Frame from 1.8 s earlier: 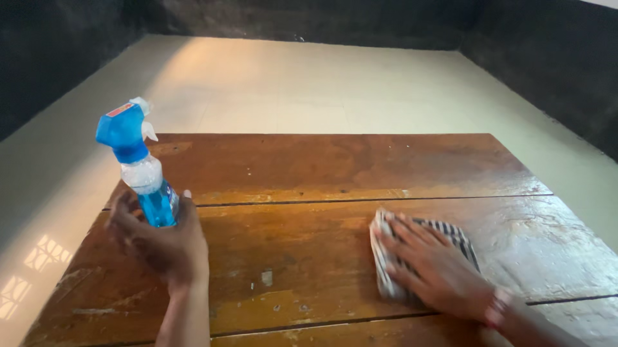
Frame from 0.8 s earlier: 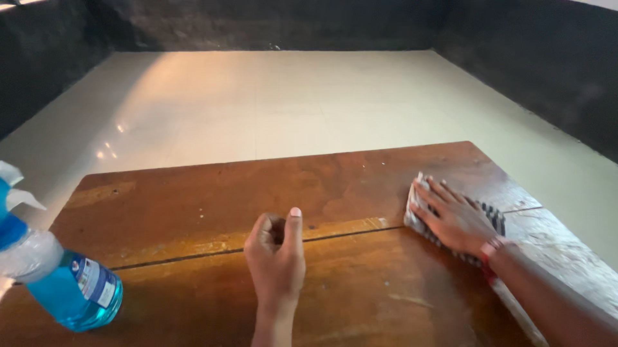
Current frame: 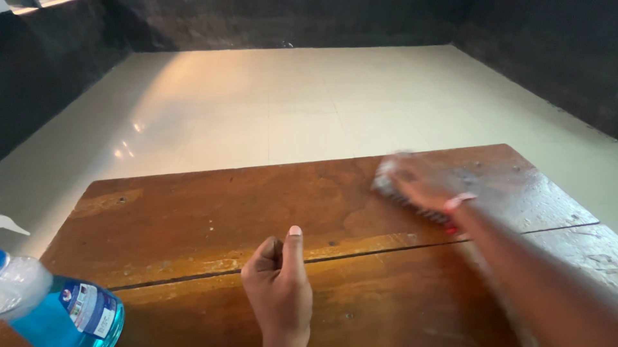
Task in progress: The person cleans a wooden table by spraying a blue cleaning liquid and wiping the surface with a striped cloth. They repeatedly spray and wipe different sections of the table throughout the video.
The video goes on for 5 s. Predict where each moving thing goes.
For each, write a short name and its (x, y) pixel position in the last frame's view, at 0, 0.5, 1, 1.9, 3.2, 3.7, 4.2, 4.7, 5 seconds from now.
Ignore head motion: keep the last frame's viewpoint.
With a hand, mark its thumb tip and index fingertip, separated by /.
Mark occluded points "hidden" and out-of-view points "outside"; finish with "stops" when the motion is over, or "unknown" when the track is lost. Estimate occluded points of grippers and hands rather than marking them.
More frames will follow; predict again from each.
striped cloth: (420, 188) (403, 237) (296, 208) (482, 221) (466, 292) (391, 330) (520, 257) (384, 316) (488, 255)
left hand: (292, 230)/(283, 276) (299, 231)/(290, 273) (272, 232)/(281, 254) (294, 232)/(285, 274) (290, 239)/(285, 277) (291, 237)/(284, 273) (284, 262)/(284, 283) (263, 253)/(267, 269) (270, 257)/(272, 279)
right hand: (387, 174)/(389, 160) (364, 244)/(362, 212) (257, 218)/(252, 188) (445, 220)/(445, 194) (413, 276)/(415, 238) outside/(335, 320) (497, 229)/(496, 225) outside/(331, 299) (456, 246)/(452, 214)

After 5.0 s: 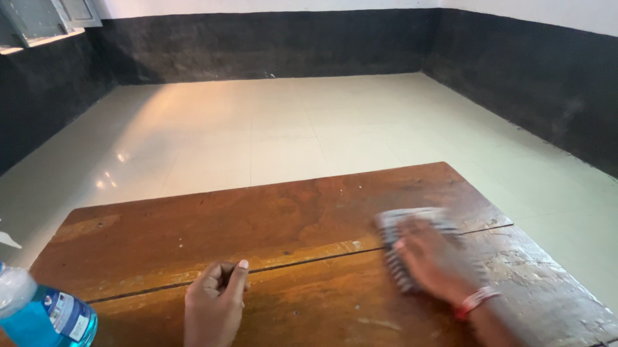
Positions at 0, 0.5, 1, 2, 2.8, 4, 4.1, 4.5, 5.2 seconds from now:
striped cloth: (425, 251) (339, 319) (417, 250) (388, 321) (429, 297) (264, 339) (269, 325) (417, 234) (513, 322)
left hand: (242, 265)/(244, 285) (249, 262)/(250, 283) (256, 265)/(252, 284) (253, 266)/(253, 287) (254, 265)/(253, 288) (191, 259)/(202, 273) (200, 259)/(208, 273) (220, 260)/(221, 280) (232, 261)/(229, 283)
right hand: (399, 245)/(397, 219) outside/(297, 317) (386, 256)/(397, 240) outside/(347, 304) (405, 278)/(392, 246) outside/(216, 303) (232, 331)/(225, 280) (396, 216)/(403, 200) (488, 292)/(485, 258)

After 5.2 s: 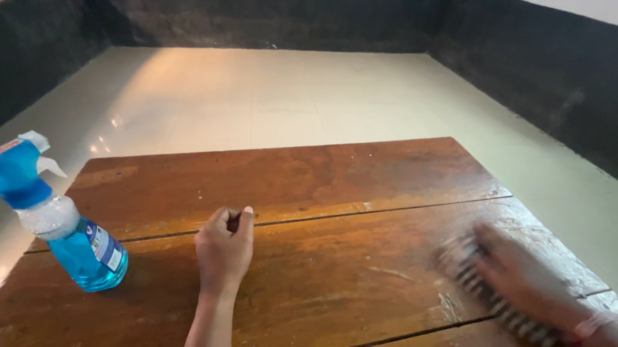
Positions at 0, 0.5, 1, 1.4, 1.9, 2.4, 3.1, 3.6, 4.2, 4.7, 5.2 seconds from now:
striped cloth: (502, 284) (402, 254) (402, 250) (541, 260) (417, 267) (286, 285) (257, 234) (419, 171) (444, 279) (371, 211) (280, 221)
left hand: (247, 210)/(244, 230) (247, 211)/(244, 227) (243, 212)/(246, 228) (248, 211)/(244, 223) (238, 208)/(239, 224) (223, 207)/(228, 214) (220, 210)/(222, 215) (227, 210)/(230, 221) (229, 214)/(229, 226) (230, 212)/(232, 224) (229, 212)/(228, 220)
right hand: (482, 257)/(483, 228) (376, 235)/(385, 215) (370, 232)/(374, 202) (522, 251)/(508, 230) (389, 254)/(384, 218) (256, 298)/(251, 257) (228, 240)/(218, 204) (399, 154)/(412, 140) (430, 259)/(426, 224) (343, 205)/(348, 173) (245, 220)/(237, 192)

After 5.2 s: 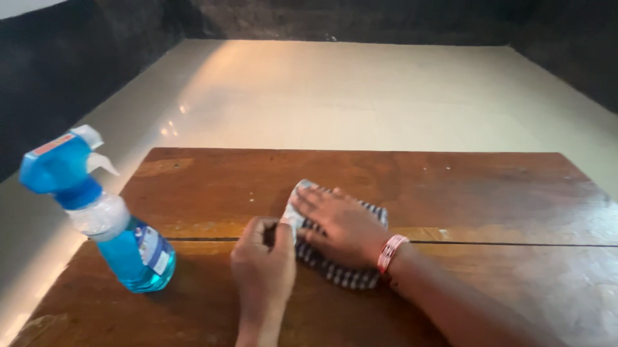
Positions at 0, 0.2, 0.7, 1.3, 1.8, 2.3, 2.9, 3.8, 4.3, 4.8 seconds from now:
striped cloth: (336, 234) (372, 215) (380, 268) (325, 189) (563, 199) (525, 267) (607, 326) outside outside outside
left hand: (283, 220)/(281, 228) (283, 219)/(284, 233) (282, 219)/(281, 230) (283, 220)/(285, 232) (287, 220)/(287, 232) (292, 220)/(288, 231) (293, 222)/(288, 228) (315, 301)/(301, 274) (311, 309)/(297, 286) (315, 308)/(300, 279)
right hand: (298, 230)/(292, 196) (343, 202)/(344, 175) (344, 257)/(349, 209) (294, 184)/(299, 158) (539, 194)/(535, 175) (485, 247)/(505, 213) (558, 287)/(569, 249) outside/(551, 309) outside outside

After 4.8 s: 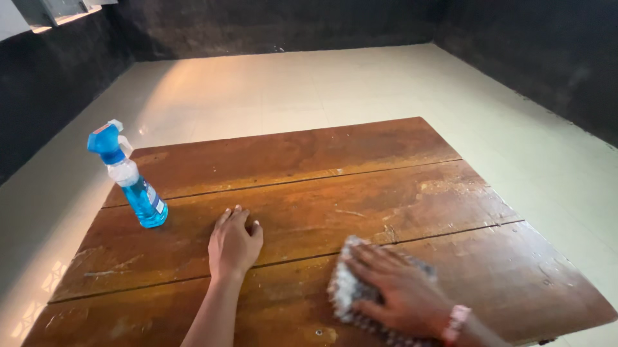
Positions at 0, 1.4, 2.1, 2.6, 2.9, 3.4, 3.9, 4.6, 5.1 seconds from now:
striped cloth: (381, 293) (353, 284) (386, 304) (353, 296) (305, 283) (320, 239) (274, 238) (223, 236) (167, 277)
left hand: (254, 222)/(244, 211) (250, 224)/(241, 217) (250, 223)/(241, 217) (251, 224)/(240, 216) (250, 224)/(240, 216) (257, 213)/(242, 214) (256, 213)/(240, 211) (252, 208)/(228, 191) (200, 242)/(168, 225)
right hand: (353, 303)/(347, 252) (354, 287)/(330, 275) (372, 324)/(359, 310) (331, 308)/(321, 274) (270, 296)/(276, 251) (287, 225)/(300, 202) (357, 193)/(358, 187) stops

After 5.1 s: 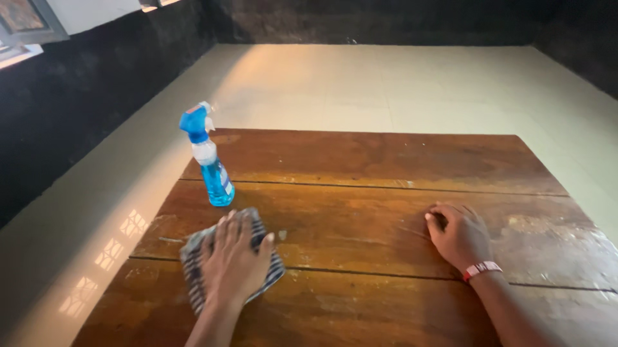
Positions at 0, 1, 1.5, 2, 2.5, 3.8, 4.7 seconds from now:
blue spray bottle: (208, 158) (208, 158) (246, 177) (281, 171) (301, 171) (316, 222) (348, 186)
striped cloth: (232, 260) (180, 234) (180, 224) (180, 222) (180, 222) (132, 268) (136, 283)
left hand: (266, 235)/(239, 211) (199, 207)/(185, 188) (198, 200)/(185, 181) (197, 199)/(185, 180) (200, 197)/(186, 179) (138, 233)/(139, 228) (167, 254)/(148, 232)
right hand: (431, 217)/(433, 213) (201, 175)/(232, 119) (221, 133)/(221, 136) (247, 135)/(251, 144) (267, 136)/(271, 143) (268, 196)/(273, 196) (334, 157)/(346, 142)

